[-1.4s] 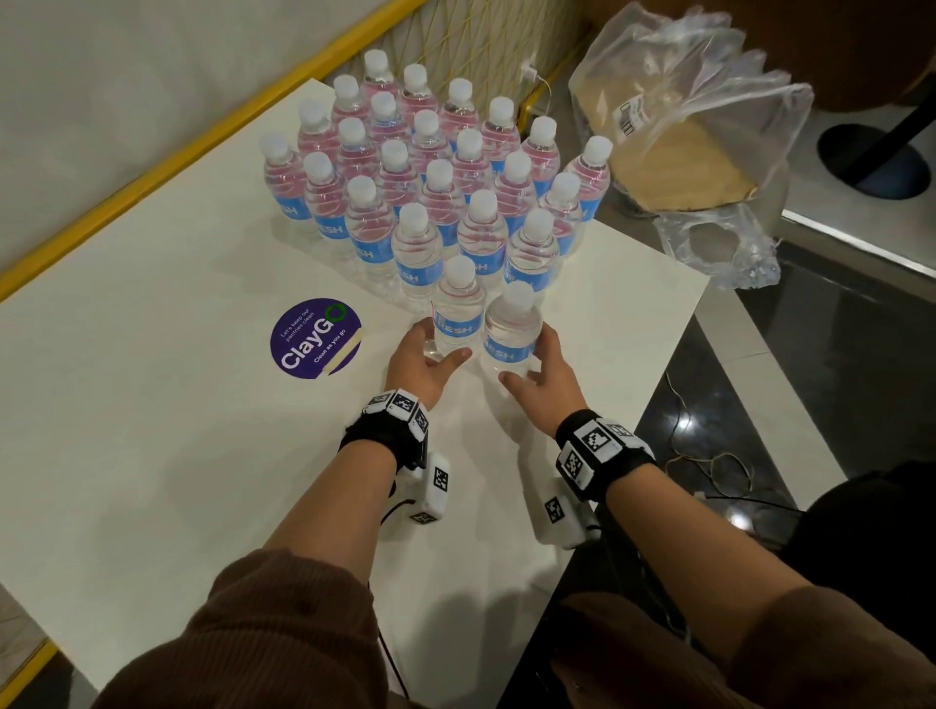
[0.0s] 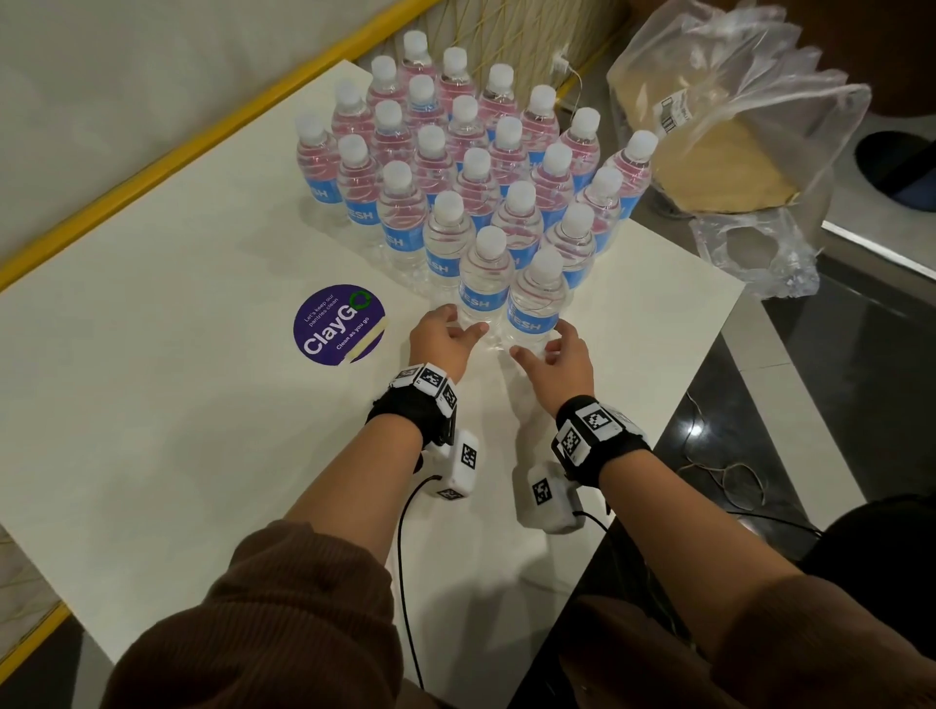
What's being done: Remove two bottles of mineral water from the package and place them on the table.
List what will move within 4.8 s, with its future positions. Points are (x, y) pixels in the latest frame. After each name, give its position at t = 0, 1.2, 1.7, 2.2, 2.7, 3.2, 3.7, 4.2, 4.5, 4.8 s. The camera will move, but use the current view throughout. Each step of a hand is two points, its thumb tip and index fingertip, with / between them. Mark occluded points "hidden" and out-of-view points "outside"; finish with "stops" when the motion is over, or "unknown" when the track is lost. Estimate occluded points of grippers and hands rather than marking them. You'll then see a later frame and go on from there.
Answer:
left hand: (484, 321)/(454, 309) (588, 217)/(590, 167) (585, 226)/(583, 194) (600, 227)/(578, 202) (600, 229)/(580, 204) (597, 226)/(575, 195) (564, 275)/(557, 250) (568, 273)/(549, 252) (616, 216)/(580, 184) (599, 222)/(591, 196)
right hand: (512, 344)/(548, 321) (642, 247)/(647, 221) (594, 188)/(582, 154) (600, 183)/(603, 162) (611, 187)/(594, 160) (614, 187)/(597, 156) (606, 190)/(592, 159) (601, 201)/(589, 160) (656, 127)/(644, 100) (635, 153)/(635, 127)

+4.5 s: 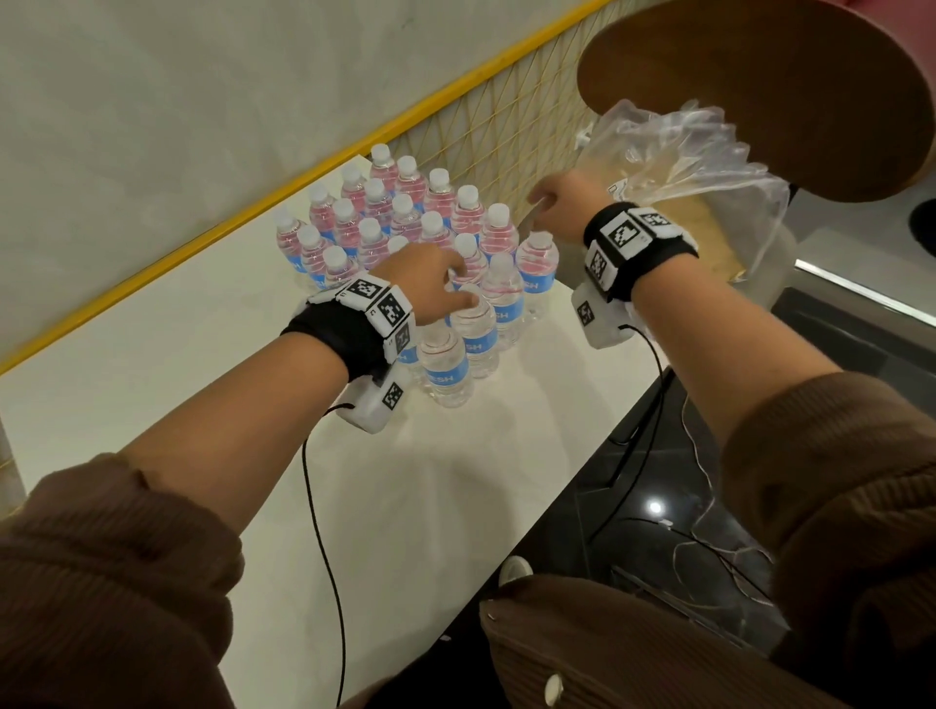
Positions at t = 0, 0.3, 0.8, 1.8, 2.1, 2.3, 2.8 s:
left hand: (479, 296)/(463, 268) (476, 299)/(481, 276) (469, 294)/(481, 276) (393, 365)/(375, 355) (403, 361)/(393, 353) (393, 344)/(375, 309) (445, 351)/(448, 309)
right hand: (537, 222)/(534, 199) (527, 241)/(538, 218) (523, 244)/(525, 223) (490, 373)/(516, 364) (467, 362)/(499, 354) (475, 350)/(501, 327) (466, 325)/(479, 292)

